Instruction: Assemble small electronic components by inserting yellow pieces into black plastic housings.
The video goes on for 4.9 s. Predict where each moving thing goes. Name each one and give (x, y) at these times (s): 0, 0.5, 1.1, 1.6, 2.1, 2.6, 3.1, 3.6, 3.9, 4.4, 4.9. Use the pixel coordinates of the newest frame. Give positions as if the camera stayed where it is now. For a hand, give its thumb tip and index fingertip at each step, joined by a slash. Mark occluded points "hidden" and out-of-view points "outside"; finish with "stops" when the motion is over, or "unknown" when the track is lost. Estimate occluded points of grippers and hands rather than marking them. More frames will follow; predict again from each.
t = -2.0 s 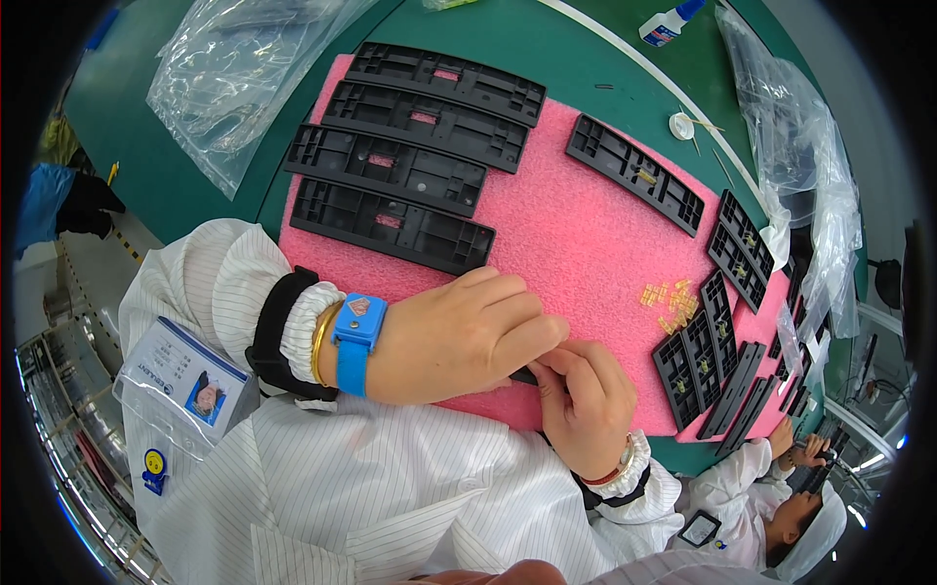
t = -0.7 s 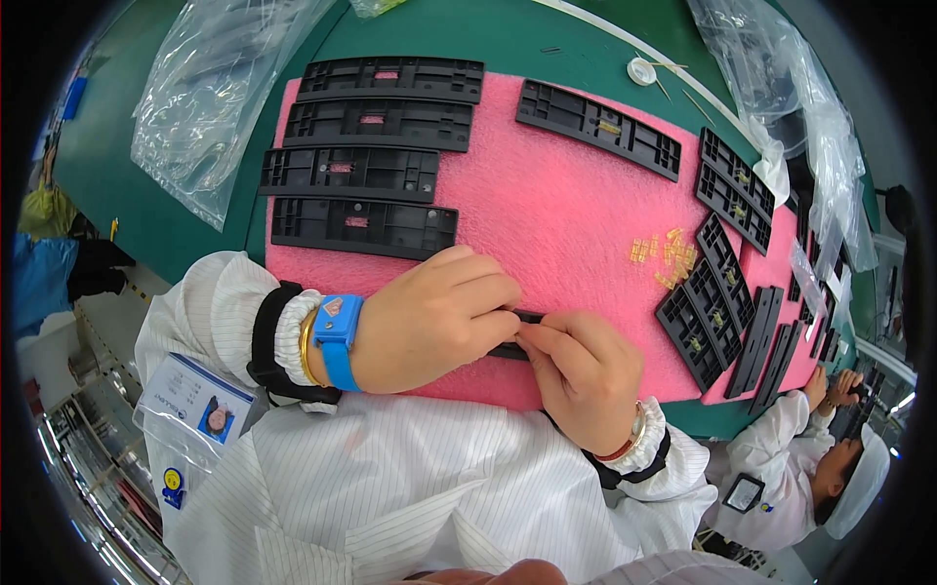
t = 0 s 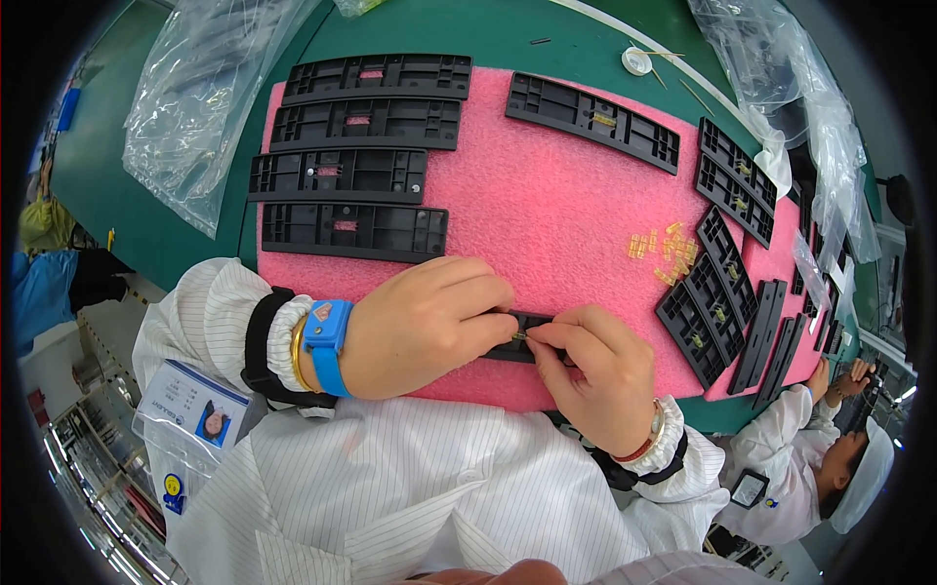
left hand: (483, 350)/(502, 328) (491, 351)/(510, 329) (487, 352)/(500, 331) (488, 353)/(499, 331) (478, 358)/(504, 334) (475, 357)/(500, 334) (469, 359)/(503, 334) (464, 361)/(502, 334) (467, 358)/(495, 335) (467, 358)/(504, 331) (460, 360)/(503, 330)
right hand: (540, 351)/(543, 336) (537, 349)/(537, 336) (531, 344)/(540, 350) (530, 340)/(537, 345) stops

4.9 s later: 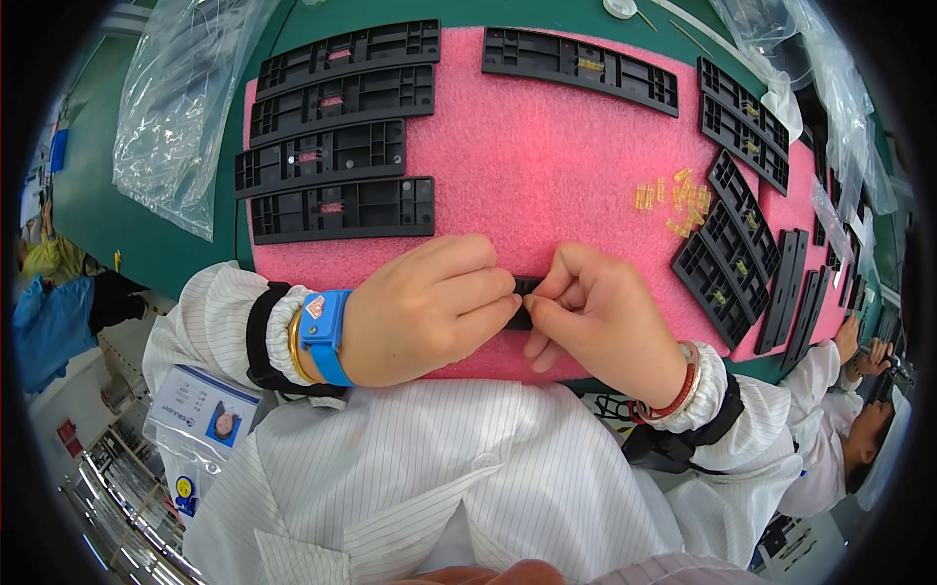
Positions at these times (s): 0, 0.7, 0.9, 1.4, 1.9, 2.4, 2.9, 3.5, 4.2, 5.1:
left hand: (465, 334)/(507, 298) (471, 332)/(509, 297) (466, 333)/(505, 299) (469, 329)/(506, 298) (479, 334)/(503, 309) (477, 336)/(499, 313) (481, 334)/(499, 309) (482, 341)/(501, 315) (476, 344)/(501, 315) (486, 334)/(512, 302)

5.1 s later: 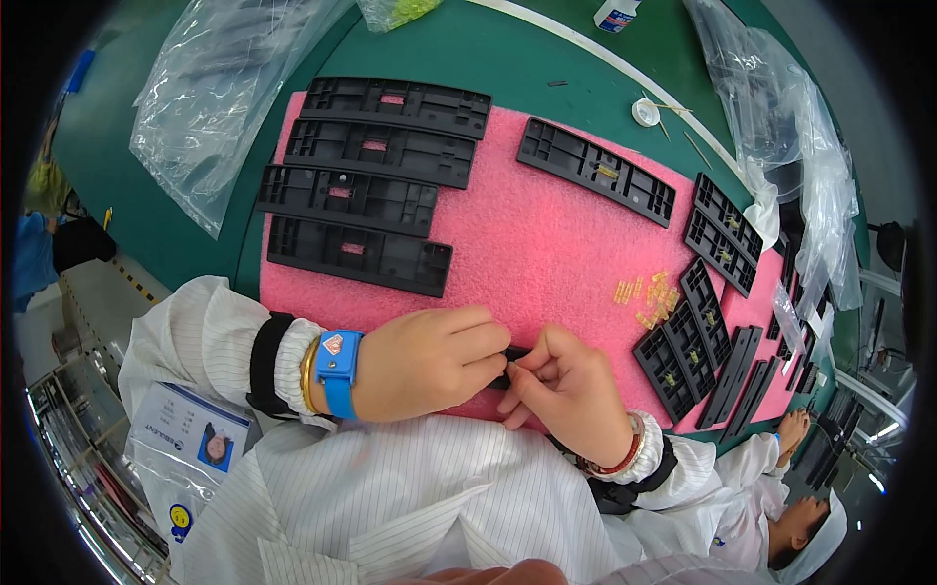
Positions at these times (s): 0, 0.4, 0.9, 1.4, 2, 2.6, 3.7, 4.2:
black plastic housing: (498, 367) (493, 363) (494, 366) (493, 367) (490, 369) (485, 364) (492, 361) (541, 292)
small yellow insert: hidden hidden hidden hidden (497, 366) (490, 360) (500, 355) (554, 313)
left hand: (467, 386)/(495, 362) (466, 384)/(481, 364) (470, 383)/(481, 366) (468, 383)/(480, 366) (470, 410)/(513, 344) (464, 395)/(502, 342) (472, 383)/(509, 341) (503, 347)/(499, 211)
right hand: (512, 374)/(523, 376) (508, 372)/(521, 375) (510, 376)/(523, 379) (507, 377)/(523, 380) (515, 378)/(529, 380) (510, 387)/(509, 365) (516, 371)/(529, 351) (539, 345)/(539, 314)

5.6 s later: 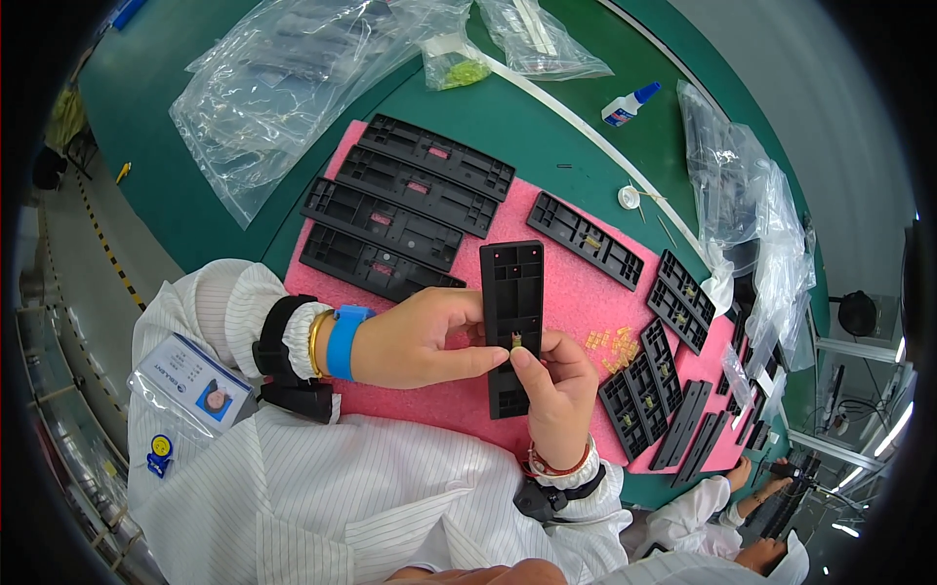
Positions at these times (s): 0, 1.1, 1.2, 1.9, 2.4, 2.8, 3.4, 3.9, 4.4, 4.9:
black plastic housing: (512, 329) (509, 331) (507, 331) (502, 329) (486, 325) (480, 320) (481, 318) (493, 329) stops
small yellow insert: (517, 341) (512, 343) (511, 343) (507, 343) (493, 337) (484, 333) (484, 331) (500, 343) stops
left hand: (498, 363)/(517, 344) (488, 361)/(520, 341) (489, 362)/(521, 341) (482, 361)/(518, 338) (473, 356)/(507, 337) (465, 347)/(494, 318) (460, 346)/(496, 321) (479, 361)/(515, 335) stops
right hand: (511, 355)/(514, 340) (507, 353)/(513, 347) (506, 354)/(513, 348) (502, 356)/(507, 344) (485, 351)/(494, 344) (484, 349)/(489, 338) (482, 347)/(487, 338) (493, 353)/(497, 341) stops

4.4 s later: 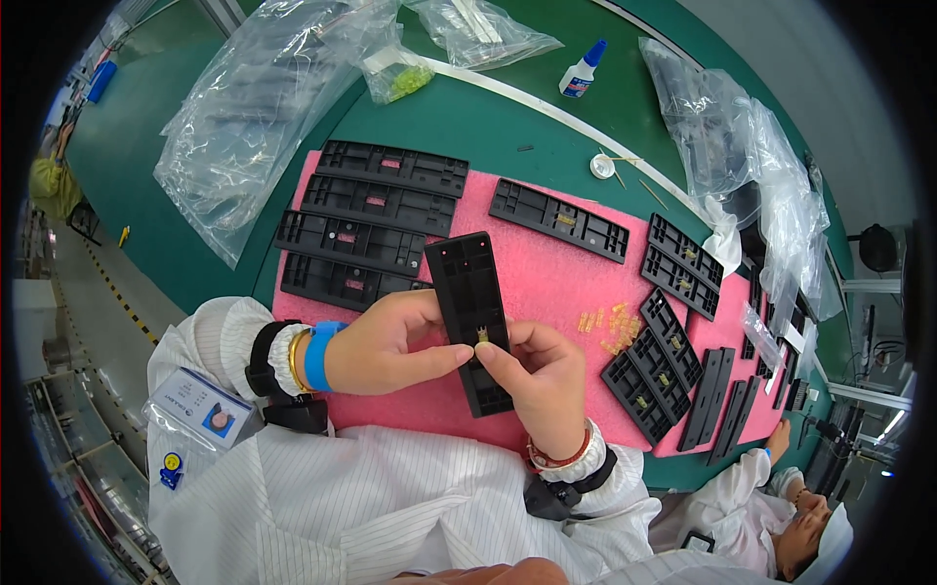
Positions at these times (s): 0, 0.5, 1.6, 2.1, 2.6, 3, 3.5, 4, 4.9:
black plastic housing: (474, 323) (473, 324) (499, 313) (499, 313) (495, 315) (494, 316) (473, 329) (485, 287) (526, 290)
small yellow insert: (482, 336) (482, 337) (500, 324) (501, 324) (499, 327) (499, 328) (479, 339) (494, 290) (531, 290)
left hand: (460, 359)/(493, 326) (461, 359)/(494, 330) (465, 361)/(499, 320) (464, 354)/(495, 324) (465, 354)/(491, 332) (463, 353)/(489, 332) (442, 293)/(464, 239) (428, 269)/(429, 214) (429, 268)/(454, 268)
right hand: (479, 347)/(484, 336) (476, 349)/(484, 338) (500, 339)/(487, 320) (497, 338)/(493, 324) (490, 341)/(496, 332) (488, 342)/(497, 332) (479, 348)/(479, 337) (598, 336)/(560, 294) (639, 317)/(636, 278)

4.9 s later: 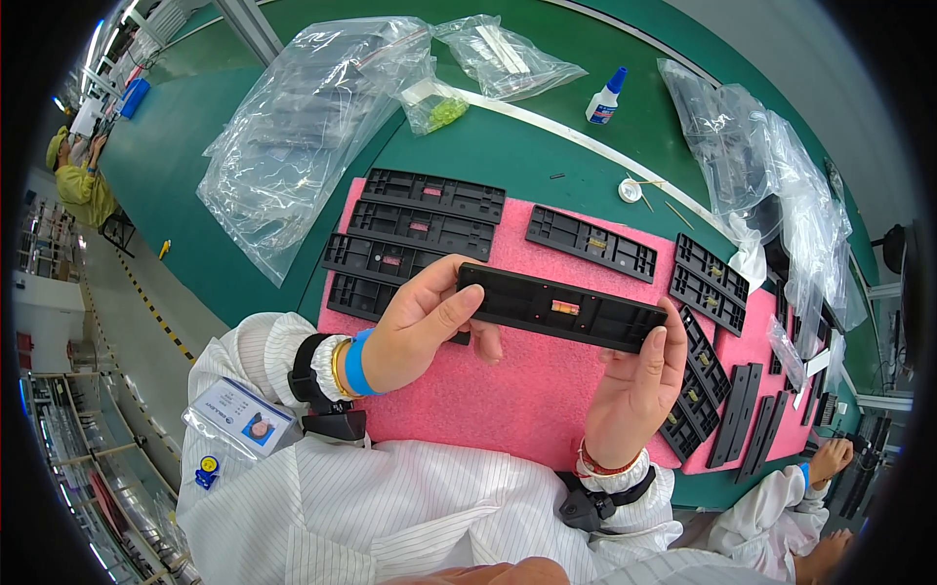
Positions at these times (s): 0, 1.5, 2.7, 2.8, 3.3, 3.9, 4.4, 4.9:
black plastic housing: (561, 307) (554, 305) (577, 274) (576, 273) (568, 274) stops
small yellow insert: (565, 307) (557, 305) (580, 272) (578, 270) stops
left hand: (470, 288)/(493, 289) (465, 287)/(502, 271) (471, 307)/(487, 246) (470, 307)/(488, 248) (466, 308)/(488, 252) (469, 309)/(493, 263) (481, 324)/(513, 314) (485, 343)/(516, 349)
right hand: (666, 332)/(663, 295) (642, 335)/(652, 288) (648, 319)/(658, 280) (641, 323)/(653, 284) (635, 325)/(660, 286) (713, 361)/(729, 323) (678, 338)/(682, 330) (674, 351)/(681, 350)

